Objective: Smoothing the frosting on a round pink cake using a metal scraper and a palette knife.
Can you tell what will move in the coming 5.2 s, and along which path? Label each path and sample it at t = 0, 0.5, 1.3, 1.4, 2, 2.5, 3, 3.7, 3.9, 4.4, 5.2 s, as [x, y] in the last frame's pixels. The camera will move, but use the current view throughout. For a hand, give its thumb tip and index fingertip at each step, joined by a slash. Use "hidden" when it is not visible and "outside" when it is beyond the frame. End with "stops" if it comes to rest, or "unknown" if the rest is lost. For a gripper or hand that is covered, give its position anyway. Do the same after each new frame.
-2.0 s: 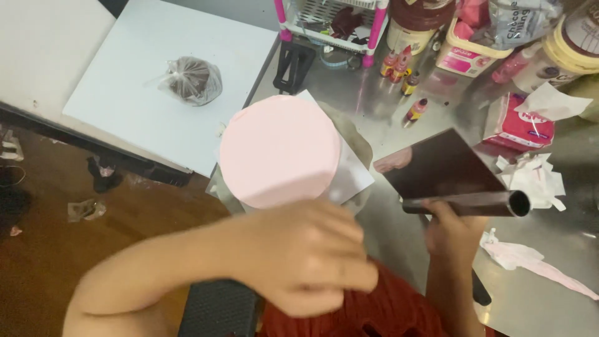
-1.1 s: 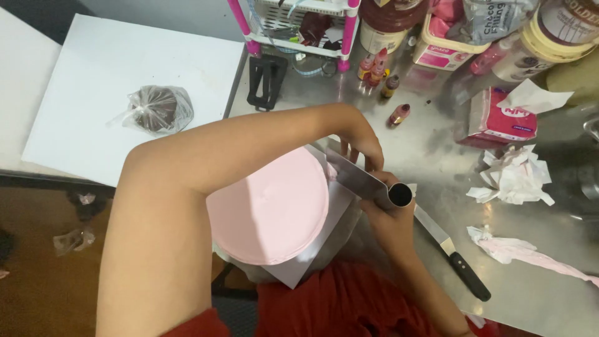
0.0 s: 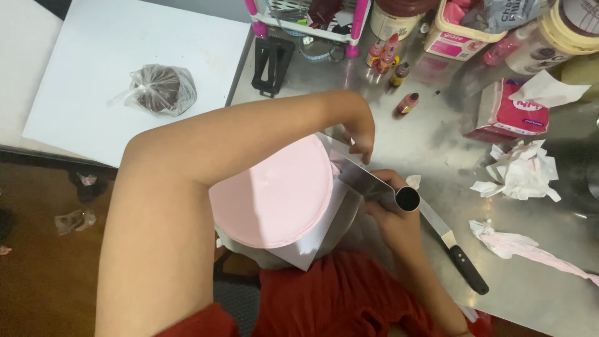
round pink cake on white board and turntable: [272, 191] [271, 183] [273, 173] [273, 171] [268, 167] [268, 165] [267, 165] [267, 164] [268, 166] [269, 167] [272, 169]
left hand: [355, 156]/[363, 163] [343, 134]/[344, 138] [289, 106]/[302, 98] [284, 105]/[294, 96] [243, 117]/[244, 102] [209, 144]/[211, 136] [197, 177]/[198, 174] [224, 228]/[215, 192] [228, 245]/[224, 214] [253, 274]/[263, 242] [319, 267]/[336, 249]
right hand: [366, 208]/[367, 180] [365, 211]/[368, 184] [368, 216]/[371, 185] [368, 216]/[372, 186] [367, 215]/[370, 185] [366, 217]/[369, 185] stops

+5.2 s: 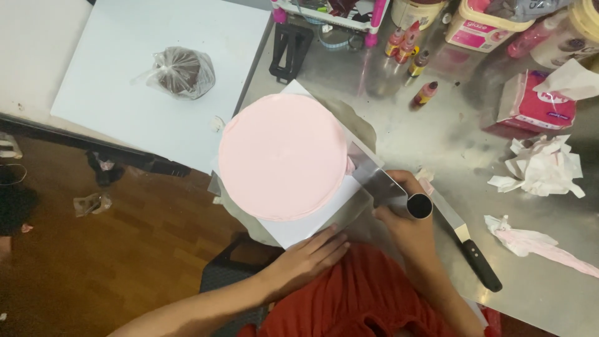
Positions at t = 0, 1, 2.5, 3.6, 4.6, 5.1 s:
metal scraper with rolled handle: [382, 182] [473, 194] outside [223, 333] [184, 272] [158, 318]
palette knife with black handle: [464, 238] [464, 238] [464, 238] [459, 237] [493, 234] [503, 233]
left hand: [326, 258]/[344, 241] [368, 254]/[373, 251] outside/[400, 333] [220, 318]/[233, 311] [189, 259]/[199, 247] [174, 289]/[180, 276]
right hand: [374, 213]/[381, 181] [452, 220]/[478, 194] outside [463, 258]/[491, 249] [501, 261]/[519, 258] [516, 265]/[525, 259]

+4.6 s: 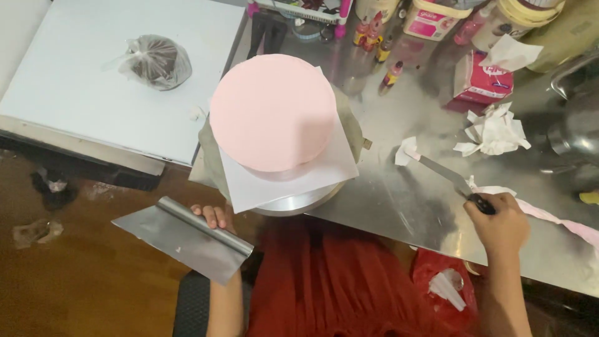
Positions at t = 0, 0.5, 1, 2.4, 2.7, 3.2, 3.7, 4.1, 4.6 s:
metal scraper with rolled handle: [185, 239] [167, 271] [415, 177] [475, 148] [450, 151] [178, 253] [208, 252] [222, 245] [212, 247]
palette knife with black handle: [459, 183] [466, 182] [466, 196] [554, 216] [547, 198] [463, 63] [220, 177] [208, 156] [201, 163]
left hand: [190, 226]/[199, 213] [182, 243]/[188, 231] [408, 158]/[429, 168] [459, 129]/[441, 131] [421, 142]/[406, 138] [164, 242]/[184, 226] [200, 238]/[209, 228] [204, 233]/[217, 226] [193, 234]/[207, 224]
right hand: [468, 203]/[481, 199] [480, 206]/[486, 202] [480, 214]/[484, 211] [558, 239]/[576, 225] [553, 214]/[574, 205] [532, 98]/[533, 72] [211, 148]/[182, 123] [195, 187]/[165, 178] [182, 187]/[170, 174]

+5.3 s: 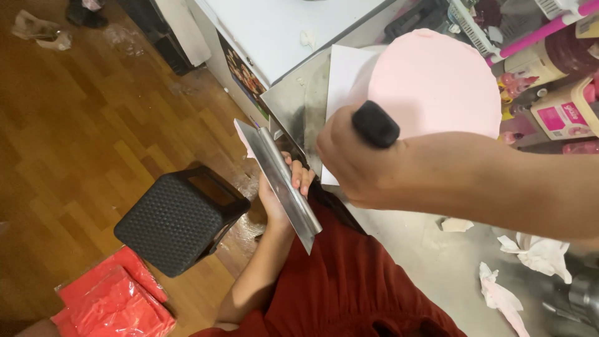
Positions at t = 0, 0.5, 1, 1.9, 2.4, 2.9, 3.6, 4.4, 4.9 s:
metal scraper with rolled handle: [279, 183] [283, 187] [295, 191] [295, 187] [294, 180] [294, 177] [408, 194] [467, 236] [551, 267]
palette knife with black handle: [374, 124] [378, 57] [365, 47] [377, 69] [401, 106] [481, 226] [453, 221] [483, 271] [474, 270]
left hand: [269, 161]/[288, 161] [272, 163]/[289, 164] [287, 167]/[302, 170] [286, 166]/[301, 167] [280, 165]/[296, 164] [267, 161]/[289, 174] [374, 190]/[348, 139] [445, 206]/[441, 191] [527, 247]/[511, 224]
right hand: [374, 130]/[386, 113] [369, 95]/[387, 78] [365, 88]/[363, 58] [384, 111]/[383, 81] [389, 126]/[399, 105] [553, 241]/[545, 216] [479, 235]/[497, 219] [479, 285]/[494, 286] [448, 272]/[480, 262]

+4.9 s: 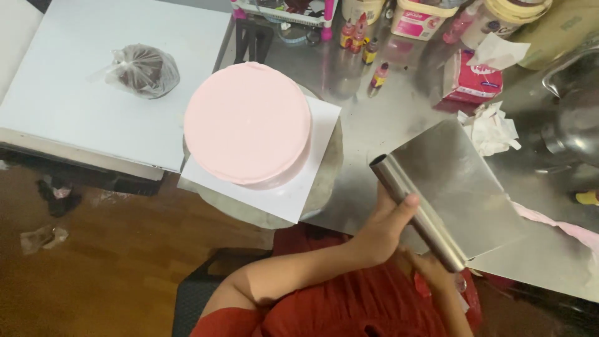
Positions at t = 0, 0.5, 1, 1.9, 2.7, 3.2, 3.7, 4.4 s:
round pink cake on white board and turntable: [249, 126] [243, 127] [248, 137] [258, 128] [267, 142] [258, 155] [255, 162] [255, 162]
metal scraper with rolled handle: [449, 195] [489, 164] [498, 165] [470, 178] [477, 181] [407, 155] [346, 138] [337, 140]
left hand: [411, 197]/[405, 172] [364, 231]/[364, 222] [228, 238]/[231, 240] [174, 169]/[174, 163] [239, 61]/[228, 94] [352, 87]/[314, 97] [371, 114]/[334, 118] [375, 115]/[339, 128]
right hand: [397, 241]/[422, 210] [513, 208]/[485, 189] [545, 196]/[521, 167] [507, 195]/[495, 174] [457, 206]/[477, 187] [387, 184]/[396, 177] [341, 160]/[344, 137] [335, 160]/[334, 135]

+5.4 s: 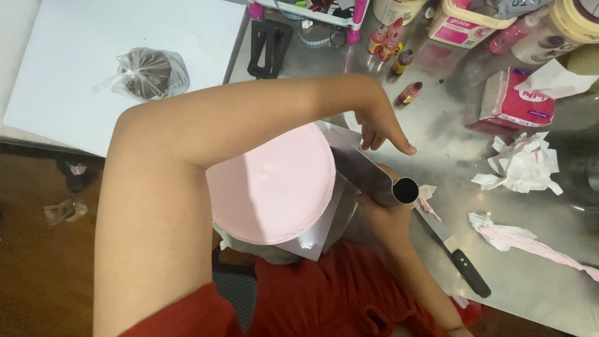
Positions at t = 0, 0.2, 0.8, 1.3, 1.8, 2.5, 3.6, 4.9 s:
round pink cake on white board and turntable: [271, 184] [273, 184] [271, 180] [270, 174] [271, 169] [272, 164] [269, 159] [268, 157]
left hand: [413, 154]/[369, 149] [407, 154]/[369, 147] [402, 141]/[367, 137] [398, 125]/[360, 126] [384, 102]/[348, 107] [340, 70]/[314, 87] [254, 71]/[238, 88] [199, 172]/[207, 148]
right hand: [359, 196]/[366, 170] [360, 198]/[366, 170] [359, 200]/[367, 176] [365, 204]/[369, 177] [366, 211]/[369, 181] [361, 211]/[368, 183] [359, 211]/[376, 180] [357, 211]/[367, 186]

